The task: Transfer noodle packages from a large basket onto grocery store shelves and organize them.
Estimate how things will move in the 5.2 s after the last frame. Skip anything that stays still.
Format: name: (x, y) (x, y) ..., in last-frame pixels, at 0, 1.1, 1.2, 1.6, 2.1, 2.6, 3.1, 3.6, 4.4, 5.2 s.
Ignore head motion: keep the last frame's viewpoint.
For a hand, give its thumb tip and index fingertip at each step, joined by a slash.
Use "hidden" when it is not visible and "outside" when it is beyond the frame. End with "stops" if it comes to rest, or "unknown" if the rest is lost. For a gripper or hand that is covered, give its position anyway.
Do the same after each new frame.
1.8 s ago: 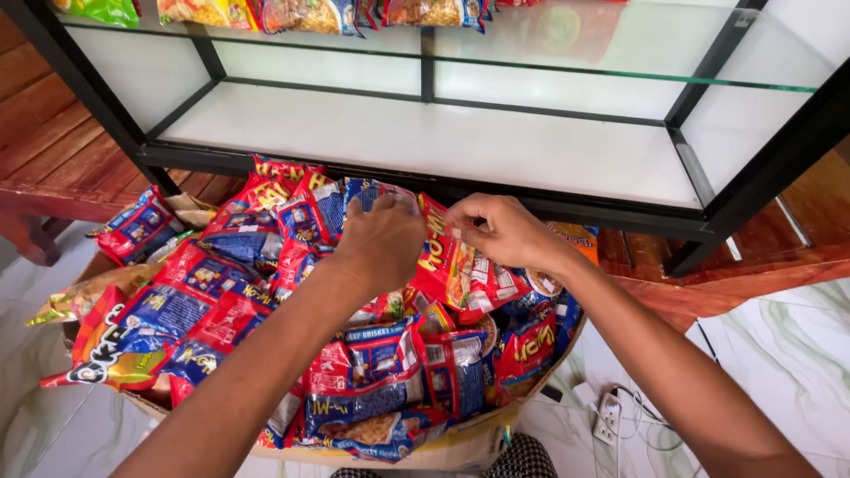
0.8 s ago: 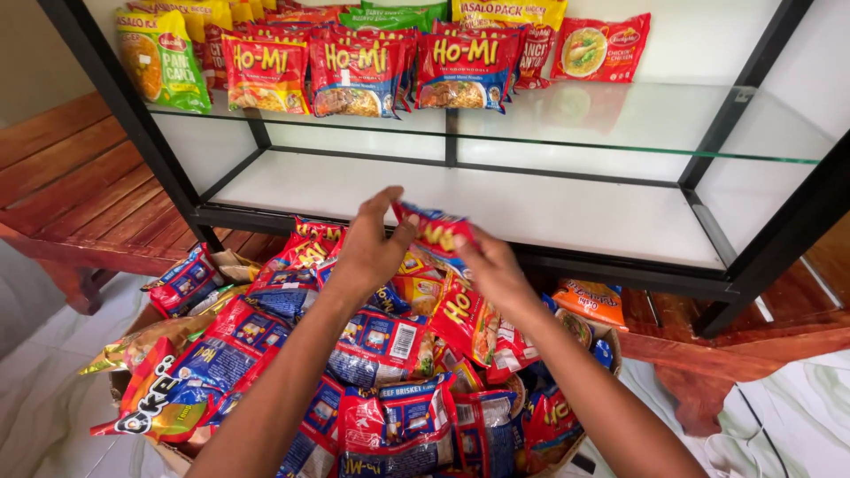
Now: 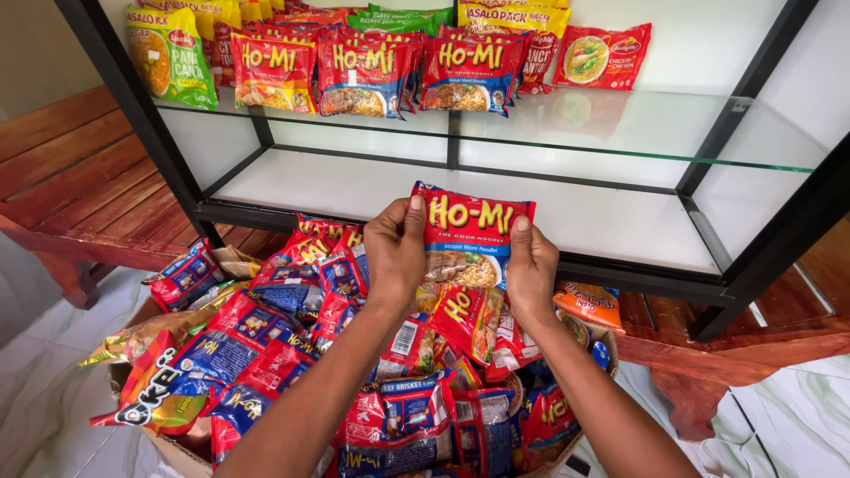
red and blue Ho-Mi noodle packet: (466, 239) (452, 269) (447, 280) (433, 273) (434, 231) (466, 282) (454, 293) (481, 224) (472, 74) (466, 78)
left hand: (420, 198)/(437, 214) (412, 235)/(415, 205) (460, 240)/(455, 224) (428, 205)/(418, 234) (352, 194)/(373, 201) (417, 219)/(389, 172) (454, 223)/(455, 230) (412, 191)/(410, 182) (435, 100)/(431, 88) (448, 103)/(435, 93)
right hand: (524, 221)/(502, 245) (480, 220)/(478, 246) (459, 230)/(465, 252) (480, 246)/(475, 259) (463, 323)/(454, 255) (507, 249)/(496, 251) (503, 244)/(495, 253) (507, 256)/(502, 234) (501, 74)/(511, 62) (485, 103)/(508, 59)

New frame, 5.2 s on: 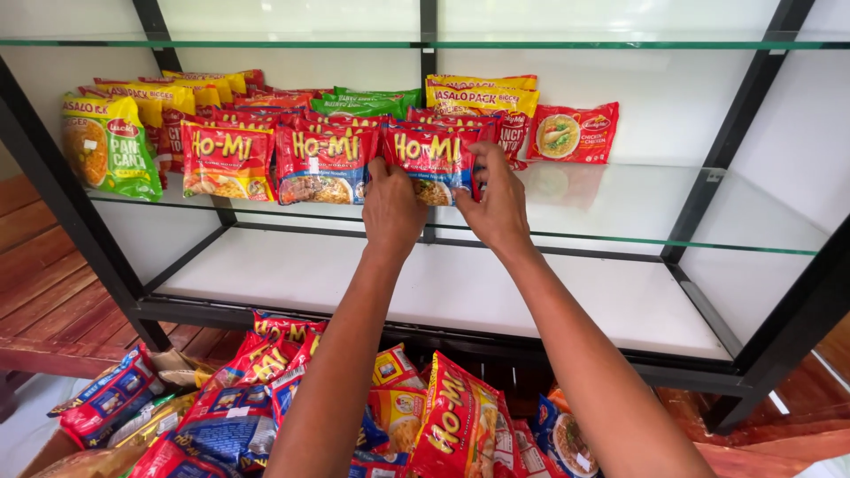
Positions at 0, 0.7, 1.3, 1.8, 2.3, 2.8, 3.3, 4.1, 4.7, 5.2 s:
red and yellow Ho-Mi noodle packet: (457, 422) (457, 422) (460, 425) (480, 374) (491, 376) (460, 375) (474, 358) (471, 378) (515, 309) (590, 175)
left hand: (416, 187)/(401, 178) (414, 211)/(403, 172) (446, 460)/(424, 411) (456, 373)/(449, 364) (471, 334)/(461, 348) (443, 339)/(437, 348) (432, 357)/(434, 368) (426, 395)/(424, 396) (472, 329)/(465, 299) (545, 184)/(544, 170)
right hand: (455, 188)/(477, 145) (463, 201)/(478, 193) (445, 390)/(439, 363) (534, 351)/(533, 346) (556, 359)/(544, 363) (531, 379)/(501, 384) (544, 372)/(526, 367) (542, 373)/(540, 372) (592, 329)/(590, 296) (649, 186)/(663, 157)

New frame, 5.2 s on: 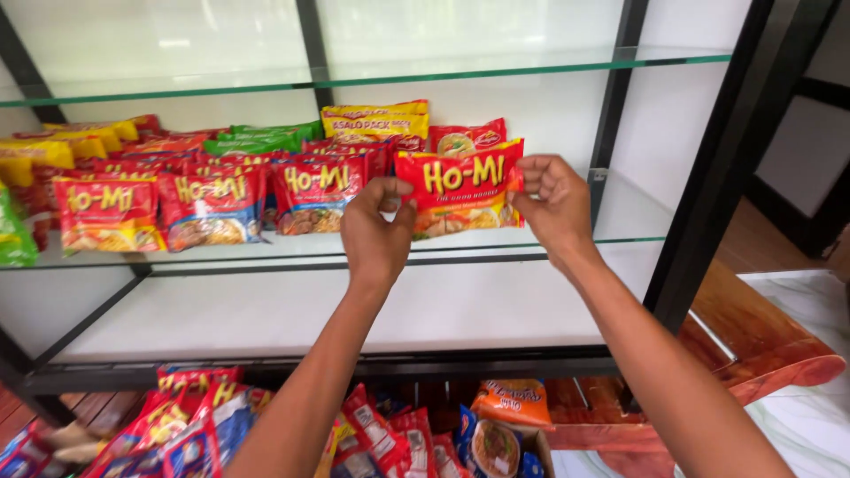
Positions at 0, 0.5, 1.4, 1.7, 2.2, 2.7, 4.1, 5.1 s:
red and yellow Ho-Mi noodle packet: (461, 190) (479, 146) (472, 148) stops
red and yellow Ho-Mi noodle packet: outside outside outside outside outside outside (333, 424) (345, 408)
left hand: (410, 204)/(405, 192) (450, 162)/(446, 158) (464, 178)/(454, 170) (456, 185)/(450, 180) (346, 362)/(340, 350) outside (244, 381)/(247, 393) (255, 345)/(258, 372)
right hand: (508, 195)/(513, 168) (522, 150)/(516, 140) (500, 180)/(505, 147) (496, 190)/(500, 155) (371, 307)/(353, 302) (302, 447)/(304, 416) (370, 412)/(362, 413) (395, 470)/outside

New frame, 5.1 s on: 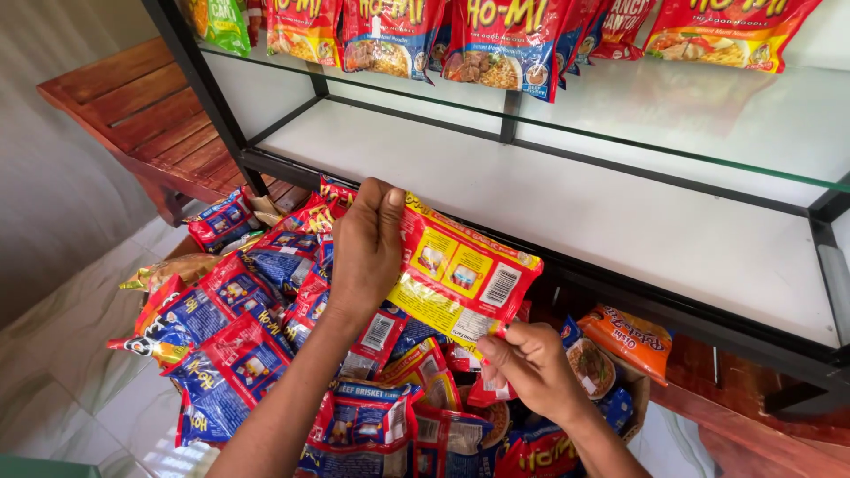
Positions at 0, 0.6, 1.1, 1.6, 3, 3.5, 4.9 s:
red and yellow Ho-Mi noodle packet: (458, 276) (480, 280) (494, 268) (708, 78) (713, 21) (727, 15) (705, 50)
red and yellow Ho-Mi noodle packet: (431, 256) (431, 256) (431, 256) (431, 256) (431, 256) (431, 256) (446, 265)
left hand: (398, 189)/(394, 214) (415, 293)/(424, 292) (447, 265)/(446, 273) (629, 62)/(632, 74) (657, 43)/(665, 24) (661, 40)/(668, 15) (428, 298)/(422, 249)
right hand: (485, 346)/(476, 351) (566, 271)/(510, 268) (564, 264)/(550, 251) (810, 76)/(803, 78) (792, 38)/(795, 33) (794, 32)/(808, 26) (467, 273)/(447, 242)

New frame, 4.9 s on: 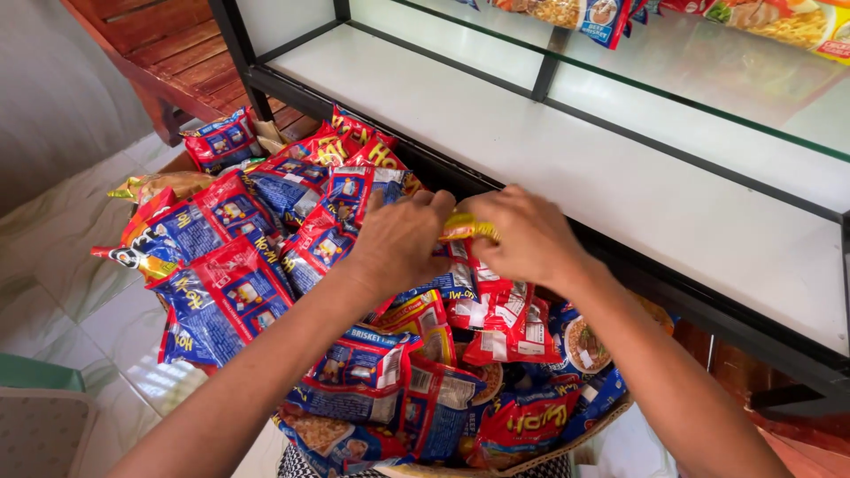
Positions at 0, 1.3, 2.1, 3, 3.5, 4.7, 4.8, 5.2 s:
red and yellow Ho-Mi noodle packet: (462, 230) (478, 231) (482, 235) (493, 226) (481, 249) (540, 228) (551, 225) (686, 100)
left hand: (443, 263)/(444, 209) (407, 176)/(411, 214) (421, 192)/(415, 209) (444, 254)/(421, 188) (433, 238)/(431, 258) (530, 238)/(510, 143) (543, 231)/(532, 167) (669, 135)/(639, 105)
right hand: (489, 241)/(471, 205) (547, 203)/(531, 214) (545, 233)/(533, 235) (555, 230)/(557, 190) (540, 213)/(537, 203) (586, 222)/(568, 208) (614, 207)/(601, 213) (712, 187)/(719, 135)

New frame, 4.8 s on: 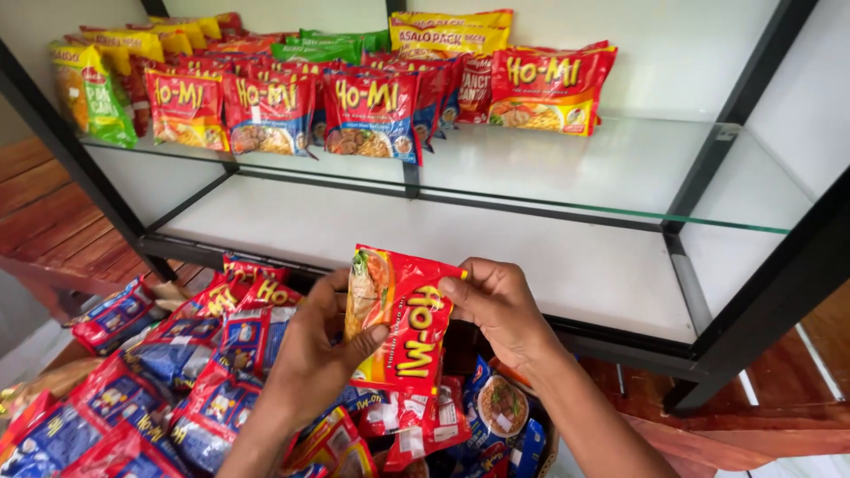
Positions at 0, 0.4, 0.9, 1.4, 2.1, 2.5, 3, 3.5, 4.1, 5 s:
red and yellow Ho-Mi noodle packet: (398, 319) (446, 207) (553, 81) (529, 87) (511, 95) stops
red and blue Ho-Mi noodle packet: (271, 293) (271, 293) (271, 293) (271, 293) (271, 293) (271, 293) (271, 293) (271, 293) (272, 297) (277, 277)
left hand: (387, 328)/(369, 277) (439, 235)/(421, 217) (483, 103)/(472, 88) (483, 115)/(478, 106) (490, 125)/(478, 128) (488, 120)/(478, 128) (489, 122)/(487, 131) (387, 229)/(389, 217) (285, 342)/(278, 314) (211, 240)/(229, 264)
right hand: (446, 288)/(444, 293) (489, 259)/(489, 218) (595, 103)/(602, 92) (558, 96)/(575, 93) (551, 116)/(577, 61) (557, 128)/(558, 96) (553, 128)/(559, 118) (434, 175)/(436, 172) (316, 315)/(303, 301) (314, 274)/(324, 257)

